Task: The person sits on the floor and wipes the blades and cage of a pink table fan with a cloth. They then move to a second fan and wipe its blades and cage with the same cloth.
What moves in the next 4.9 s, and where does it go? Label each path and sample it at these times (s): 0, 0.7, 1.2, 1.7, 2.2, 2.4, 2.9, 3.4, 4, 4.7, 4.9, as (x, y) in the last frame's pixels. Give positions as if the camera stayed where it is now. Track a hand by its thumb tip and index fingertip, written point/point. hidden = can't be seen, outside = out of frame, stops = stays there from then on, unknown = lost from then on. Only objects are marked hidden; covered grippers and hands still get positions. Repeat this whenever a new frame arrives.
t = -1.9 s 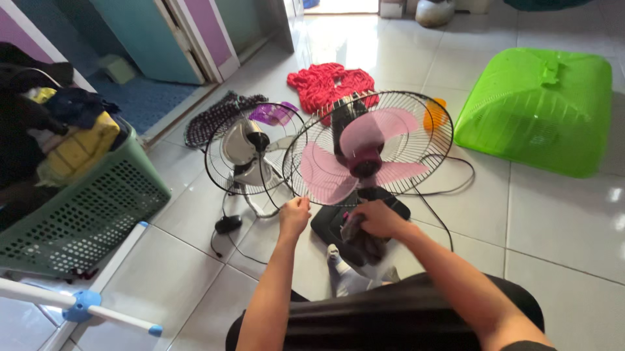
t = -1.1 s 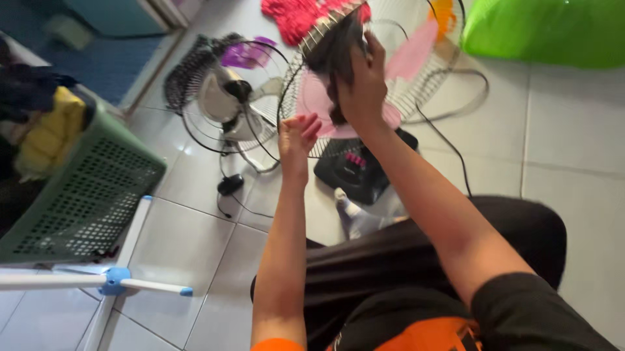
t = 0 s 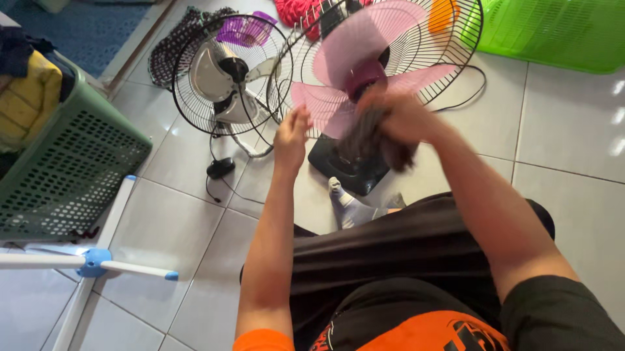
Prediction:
dark grey cloth: (374, 139) (348, 39) (335, 57) (355, 162) (327, 25) (307, 54) (324, 45) (367, 70) (368, 59) (396, 83) (394, 84)
table fan with pink blades: (367, 83) (363, 69) (368, 79) (365, 81) (367, 70) (367, 73) (366, 76) (368, 82) (369, 80) (365, 85) (364, 87)
left hand: (301, 114)/(304, 106) (290, 104)/(303, 88) (282, 121)/(308, 104) (305, 131)/(297, 121) (305, 113)/(298, 99) (301, 110)/(298, 94) (304, 110)/(310, 96) (308, 103)/(315, 81) (301, 107)/(304, 90) (296, 104)/(296, 86) (296, 104)/(295, 86)
right hand: (383, 122)/(365, 108) (344, 56)/(354, 26) (338, 79)/(322, 50) (366, 153)/(348, 144) (320, 76)/(312, 69) (313, 96)/(298, 89) (318, 93)/(309, 82) (356, 37)/(361, 42) (366, 24)/(380, 36) (378, 78)/(377, 58) (382, 72)/(381, 59)

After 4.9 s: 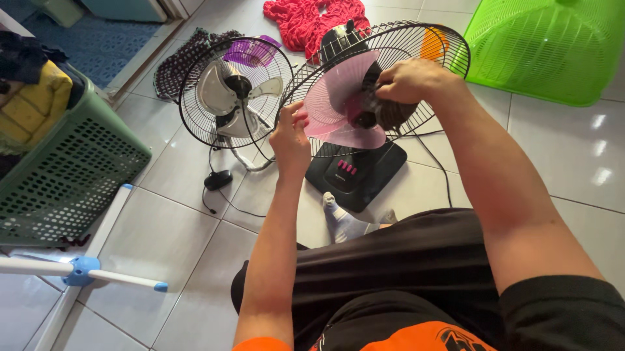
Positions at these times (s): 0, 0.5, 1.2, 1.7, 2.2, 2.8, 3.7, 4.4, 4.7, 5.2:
dark grey cloth: (391, 107) (408, 98) (406, 110) (407, 142) (369, 192) (368, 60) (341, 189) (318, 106) (350, 52) (340, 191)
table fan with pink blades: (363, 109) (364, 109) (352, 110) (357, 114) (351, 117) (359, 98) (367, 106) (367, 97) (367, 91) (366, 106)
left hand: (300, 120)/(300, 103) (296, 122)/(296, 107) (284, 132)/(279, 122) (309, 146)/(302, 141) (342, 159)/(339, 156) (280, 103)/(300, 86) (303, 145)/(306, 146) (282, 112)/(297, 99) (302, 125)/(306, 114) (299, 149)/(301, 146)
right hand: (380, 96)/(380, 84) (408, 84)/(397, 83) (407, 125)/(407, 110) (391, 148)/(382, 140) (370, 174)/(359, 174) (360, 67)/(376, 43) (349, 187)/(341, 186) (319, 136)/(311, 112) (343, 85)/(351, 66) (352, 179)/(340, 178)

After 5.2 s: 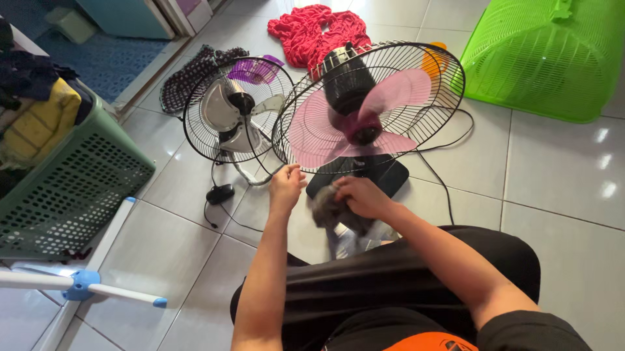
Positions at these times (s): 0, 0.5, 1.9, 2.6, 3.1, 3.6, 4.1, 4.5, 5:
dark grey cloth: (337, 210) (387, 106) (378, 97) (358, 108) (325, 128) (333, 129) (345, 107) (338, 179) (371, 175)
left hand: (297, 168)/(300, 165) (319, 106)/(304, 83) (338, 126)/(319, 103) (313, 135)/(316, 135) (305, 139)/(310, 130) (314, 148)/(316, 138) (318, 153)/(319, 142) (309, 155)/(311, 146) (314, 146)/(301, 133)
right hand: (349, 198)/(337, 197) (386, 108)/(399, 105) (357, 119)/(395, 92) (349, 144)/(349, 125) (327, 149)/(319, 129) (339, 143)/(335, 130) (347, 118)/(350, 98) (346, 182)/(338, 168) (382, 169)/(394, 142)

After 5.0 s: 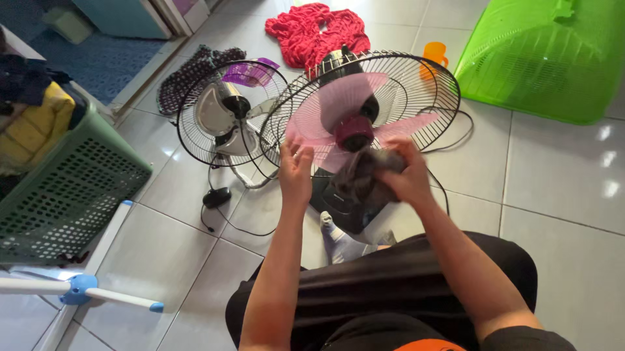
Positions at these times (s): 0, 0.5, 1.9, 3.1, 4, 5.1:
dark grey cloth: (366, 177) (317, 133) (366, 204) (376, 127) (322, 140) (313, 114)
table fan with pink blades: (354, 131) (362, 126) (353, 130) (361, 143) (363, 134) (362, 131)
left hand: (308, 149)/(295, 135) (287, 140)/(294, 128) (294, 152)/(290, 148) (335, 121)/(329, 124) (289, 167)/(307, 156) (290, 169)/(309, 157)
right hand: (378, 171)/(389, 144) (325, 154)/(313, 142) (385, 204)/(380, 181) (400, 114)/(409, 109) (320, 163)/(314, 151) (309, 141)/(297, 118)

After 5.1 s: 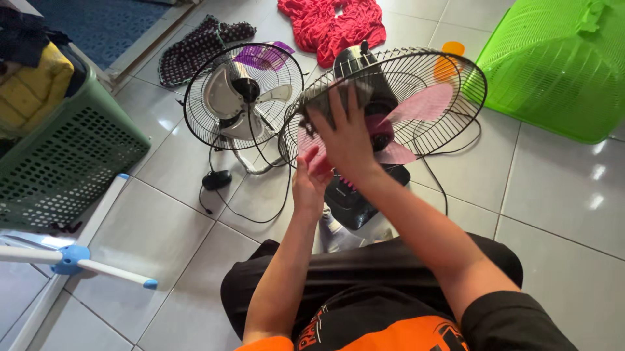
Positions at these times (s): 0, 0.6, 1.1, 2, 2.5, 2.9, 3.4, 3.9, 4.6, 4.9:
dark grey cloth: (330, 105) (353, 205) (332, 136) (354, 87) (365, 90) (340, 174) (329, 121) (366, 135) (402, 109) (422, 114)
left hand: (297, 158)/(317, 148) (305, 179)/(300, 178) (291, 137)/(300, 135) (312, 154)/(318, 142) (328, 163)/(325, 144) (320, 155)/(317, 124) (324, 153)/(329, 149) (335, 152)/(347, 140) (328, 149)/(336, 137) (317, 147)/(314, 136)
right hand: (322, 133)/(313, 108) (368, 214)/(349, 188) (329, 160)/(325, 148) (350, 111)/(362, 77) (361, 101)/(382, 71) (358, 187)/(342, 156) (353, 142)/(337, 129) (355, 118)/(354, 116) (402, 106)/(401, 109) (433, 110)/(424, 110)

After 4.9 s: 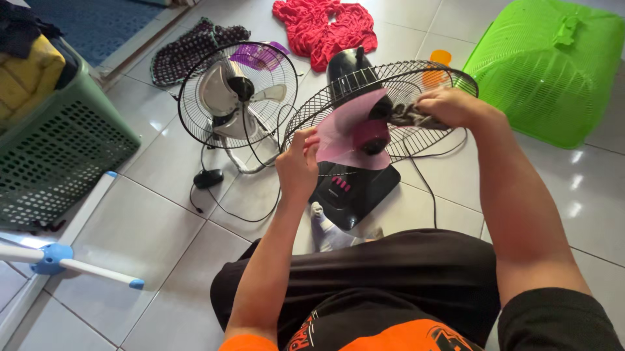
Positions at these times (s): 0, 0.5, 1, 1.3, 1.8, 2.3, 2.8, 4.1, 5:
dark grey cloth: (415, 114) (414, 135) (396, 152) (372, 193) (392, 135) (356, 105) (334, 198) (342, 126) (344, 112)
table fan with pink blades: (370, 134) (361, 136) (356, 138) (351, 137) (364, 132) (370, 129) (367, 134) (374, 126) (371, 124)
left hand: (316, 142)/(313, 131) (301, 155)/(294, 146) (311, 165)/(302, 162) (339, 177)/(335, 176) (283, 136)/(290, 123) (291, 138)/(312, 127) (300, 152)/(310, 146) (314, 152)/(318, 141) (291, 132)/(307, 125)
right hand: (425, 110)/(417, 110) (415, 136)/(414, 123) (393, 159)/(385, 149) (370, 195)/(366, 184) (414, 144)/(415, 124) (353, 128)/(358, 108) (344, 208)/(329, 193) (341, 154)/(336, 136) (335, 143)/(336, 112)

